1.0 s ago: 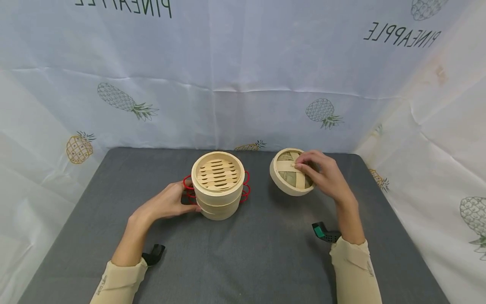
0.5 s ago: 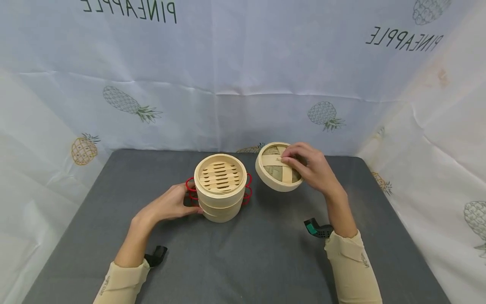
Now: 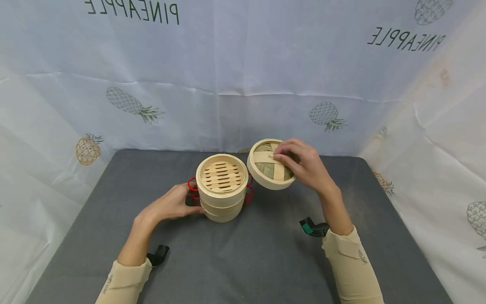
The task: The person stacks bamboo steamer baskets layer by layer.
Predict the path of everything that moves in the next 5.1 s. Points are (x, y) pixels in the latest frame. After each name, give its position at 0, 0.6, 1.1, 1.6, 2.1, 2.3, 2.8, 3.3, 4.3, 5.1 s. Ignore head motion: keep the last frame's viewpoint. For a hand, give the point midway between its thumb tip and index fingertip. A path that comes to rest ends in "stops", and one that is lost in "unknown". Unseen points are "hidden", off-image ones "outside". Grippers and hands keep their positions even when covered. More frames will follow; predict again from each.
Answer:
round woven bamboo steamer lid: (271, 164) (261, 161) (254, 161) (243, 162) (234, 163) (230, 164) (224, 167) (221, 169) stops
right hand: (276, 159) (265, 156) (258, 155) (246, 156) (236, 157) (232, 157) (224, 161) (221, 164) (219, 166) (227, 162)

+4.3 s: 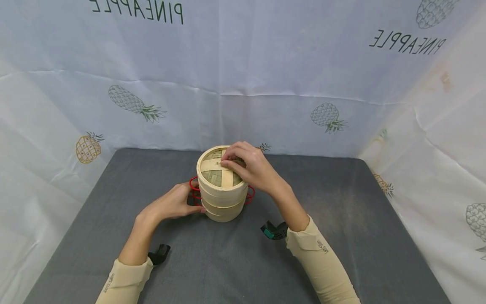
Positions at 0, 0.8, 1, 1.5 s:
right hand: (221, 165) (229, 161) (237, 161) (262, 171)

